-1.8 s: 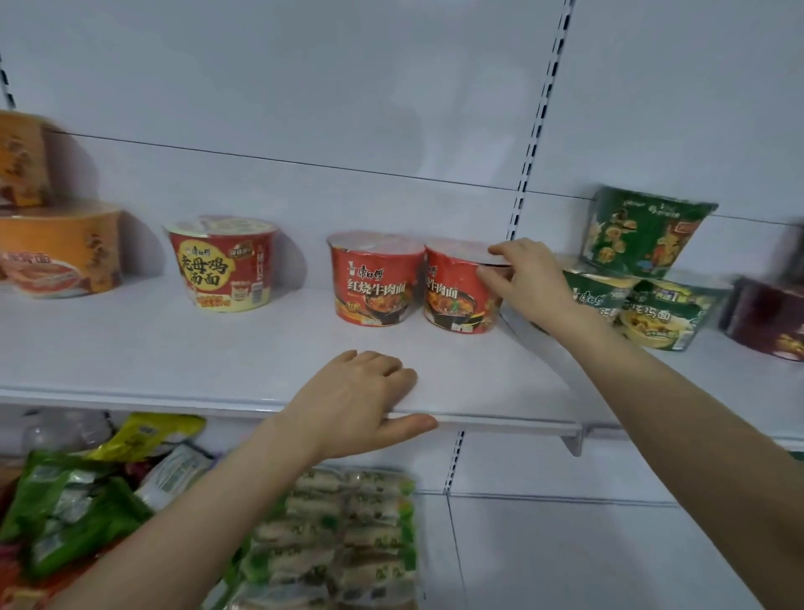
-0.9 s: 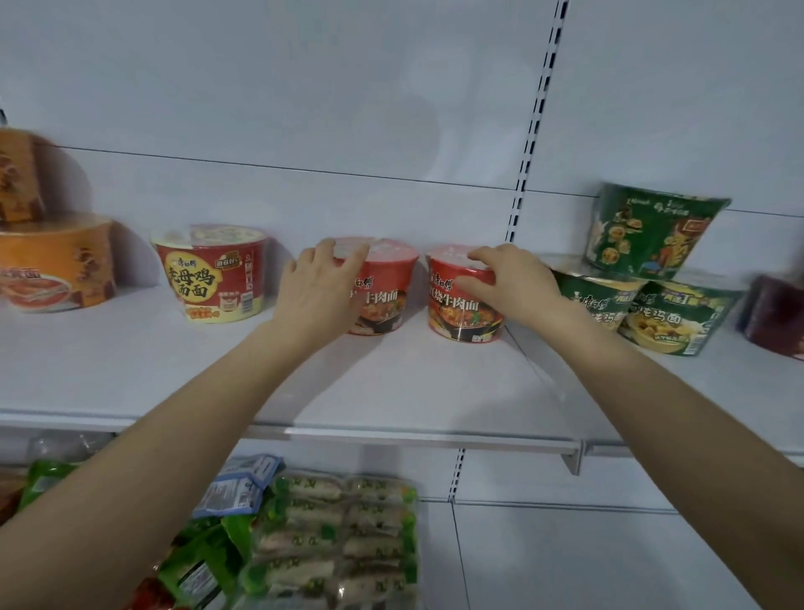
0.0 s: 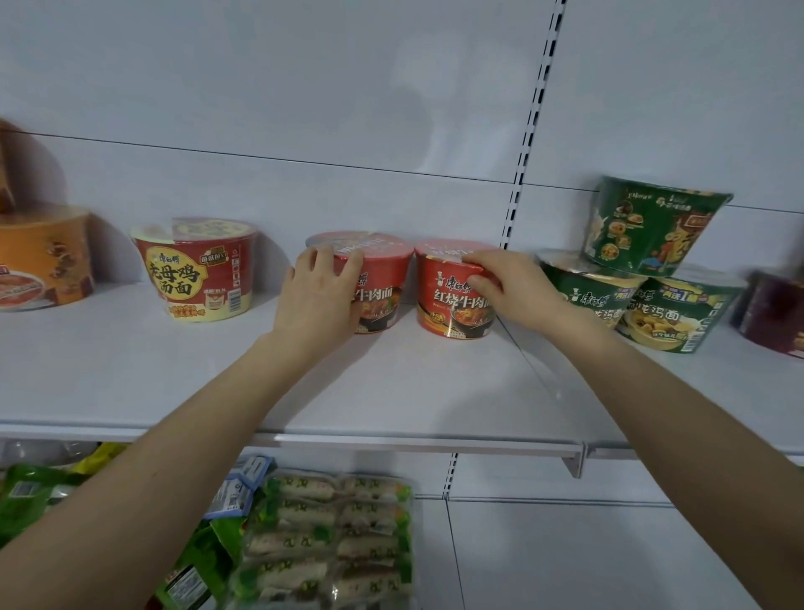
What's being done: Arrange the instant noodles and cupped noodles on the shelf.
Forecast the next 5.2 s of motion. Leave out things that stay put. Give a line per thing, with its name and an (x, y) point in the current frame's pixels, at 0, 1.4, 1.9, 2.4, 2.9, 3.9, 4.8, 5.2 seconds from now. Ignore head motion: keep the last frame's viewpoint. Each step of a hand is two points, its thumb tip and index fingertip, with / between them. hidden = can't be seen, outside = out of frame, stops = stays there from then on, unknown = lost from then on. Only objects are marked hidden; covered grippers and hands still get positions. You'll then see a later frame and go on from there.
left hand: (358, 302)/(351, 248) (352, 299)/(345, 246) (521, 442)/(475, 434) (599, 537)/(573, 488) (801, 555)/(793, 508) (619, 392)/(606, 384) (606, 336)/(549, 302) (601, 333)/(549, 301)
right hand: (468, 274)/(463, 254) (485, 273)/(478, 257) (536, 323)/(525, 322) (746, 465)/(727, 461) outside (764, 308)/(742, 305) (695, 321)/(692, 289) (694, 327)/(691, 296)

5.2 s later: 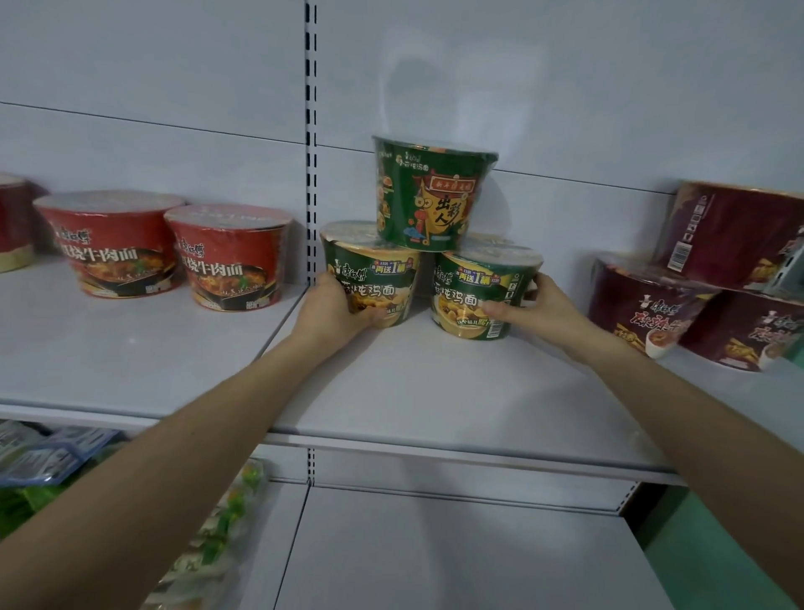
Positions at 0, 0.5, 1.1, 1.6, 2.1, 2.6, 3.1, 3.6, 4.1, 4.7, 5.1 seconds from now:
left hand: (384, 312)/(342, 276) (382, 314)/(341, 277) (382, 313)/(340, 277) (394, 357)/(349, 326) (389, 358)/(348, 349) (389, 358)/(348, 350) (384, 318)/(359, 299) (394, 321)/(360, 281) (390, 317)/(368, 287) (341, 159)/(338, 142) (393, 214)/(365, 172)
right hand: (483, 310)/(505, 278) (476, 314)/(502, 290) (478, 329)/(478, 302) (471, 327)/(479, 296) (463, 326)/(483, 292) (474, 324)/(482, 294) (472, 329)/(481, 296) (468, 329)/(481, 296) (469, 329)/(478, 302) (488, 165)/(492, 139) (447, 155)/(442, 152)

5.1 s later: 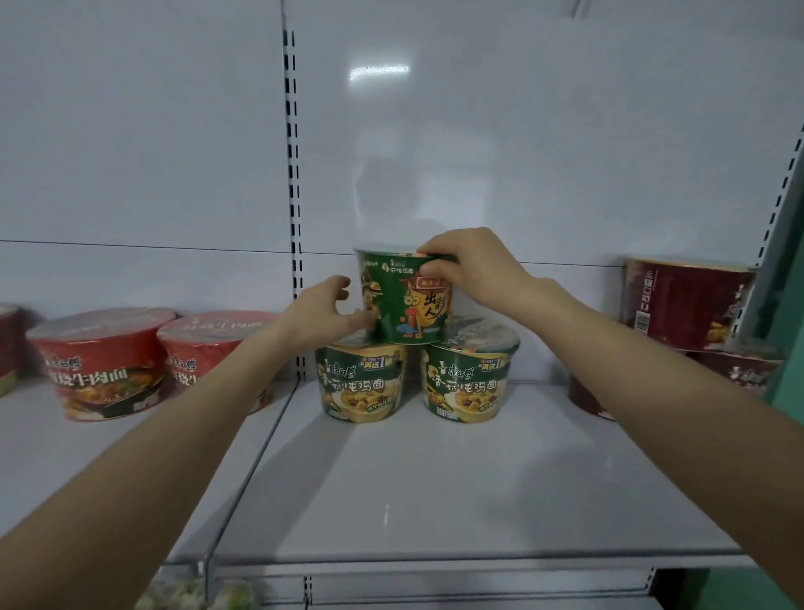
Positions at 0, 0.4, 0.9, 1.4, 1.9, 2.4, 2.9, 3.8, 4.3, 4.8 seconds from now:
green noodle cup with cartoon: (407, 296) (401, 254) (423, 224) (407, 243) (401, 265) (416, 282) (413, 295) stops
left hand: (377, 312)/(348, 275) (406, 298)/(370, 261) (413, 281)/(353, 238) (426, 305)/(370, 256) (430, 317)/(366, 279) (380, 367)/(345, 324) (379, 369)/(344, 322) (378, 372)/(343, 325) (380, 369)/(342, 312) (599, 514)/(546, 505)
right hand: (421, 261)/(416, 256) (444, 233)/(434, 210) (449, 194)/(445, 189) (425, 204)/(424, 208) (423, 231)/(421, 214) (433, 249)/(431, 232) (428, 264)/(427, 249) (433, 259)/(425, 254) (453, 245)/(462, 218) (596, 349)/(589, 342)

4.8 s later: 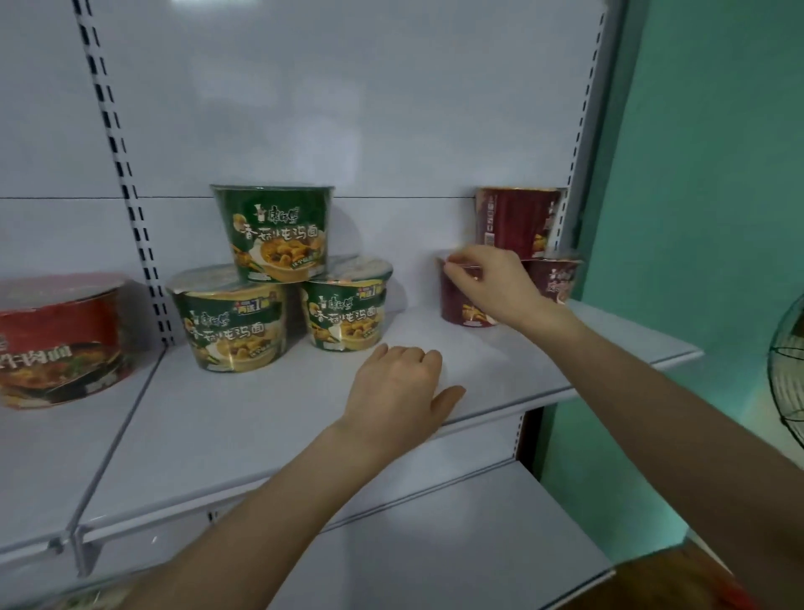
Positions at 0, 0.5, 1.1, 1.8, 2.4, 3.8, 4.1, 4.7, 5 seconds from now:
maroon noodle cup: (469, 294) (469, 294) (469, 294) (469, 294) (471, 288) (482, 287) (484, 286) (497, 283) (518, 281)
left hand: (458, 387)/(421, 394) (606, 365)/(568, 349) (591, 341)/(553, 336) (519, 323)/(468, 315) (530, 308)/(453, 301) (530, 306)/(453, 301) (525, 308)/(451, 302) (507, 304)/(457, 304) (541, 256)/(477, 225)
right hand: (450, 261)/(446, 258) (617, 266)/(607, 263) (609, 265)/(600, 262) (577, 266)/(566, 243) (565, 271)/(553, 251) (567, 267)/(557, 253) (567, 266)/(556, 253) (553, 202)/(543, 170) (545, 202)/(534, 191)

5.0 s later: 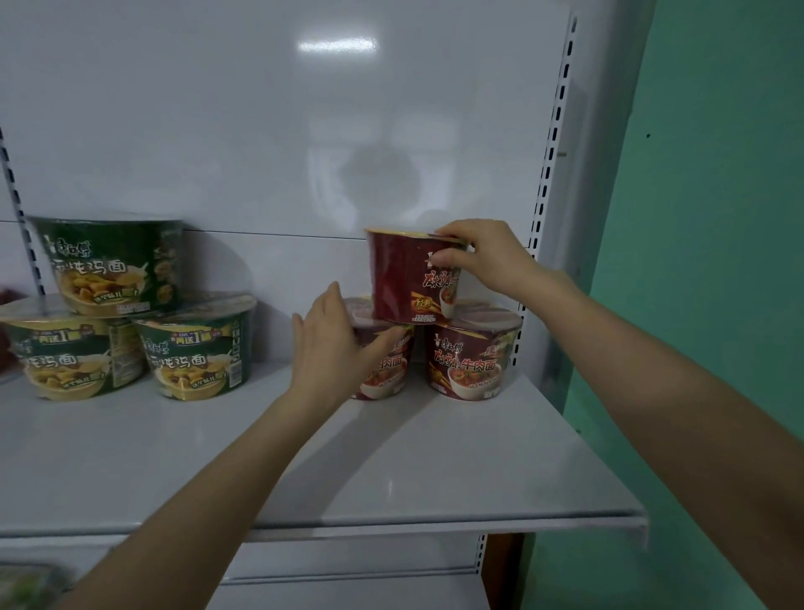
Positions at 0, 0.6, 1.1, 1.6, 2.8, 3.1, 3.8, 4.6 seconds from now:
maroon noodle cup: (416, 277) (410, 223) (420, 238) (422, 275) stops
left hand: (402, 324)/(332, 276) (427, 265)/(380, 249) (421, 272)/(396, 272) (384, 351)/(358, 310) (382, 356)/(357, 314) (381, 354)/(356, 312) (384, 351)/(351, 296) (273, 453)/(236, 476)
right hand: (431, 254)/(429, 239) (439, 190)/(437, 169) (448, 197)/(453, 188) (446, 242)/(448, 224) (459, 249)/(457, 235) (455, 246)/(451, 232) (450, 253)/(462, 220) (240, 290)/(237, 292)

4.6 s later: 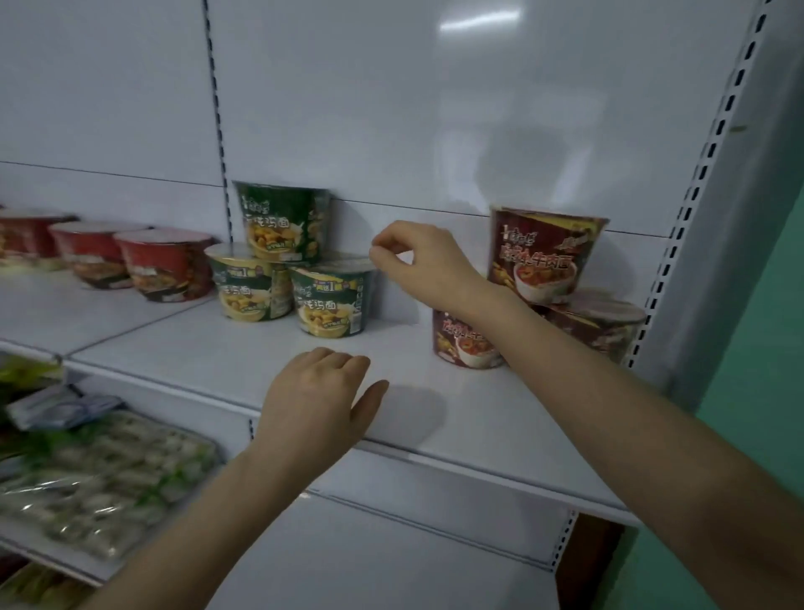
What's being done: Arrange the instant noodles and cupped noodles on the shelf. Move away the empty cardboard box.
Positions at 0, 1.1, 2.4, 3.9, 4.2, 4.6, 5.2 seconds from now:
left hand: (382, 382)/(352, 396) outside outside outside outside outside outside
right hand: (373, 246)/(370, 248) outside outside outside outside outside outside

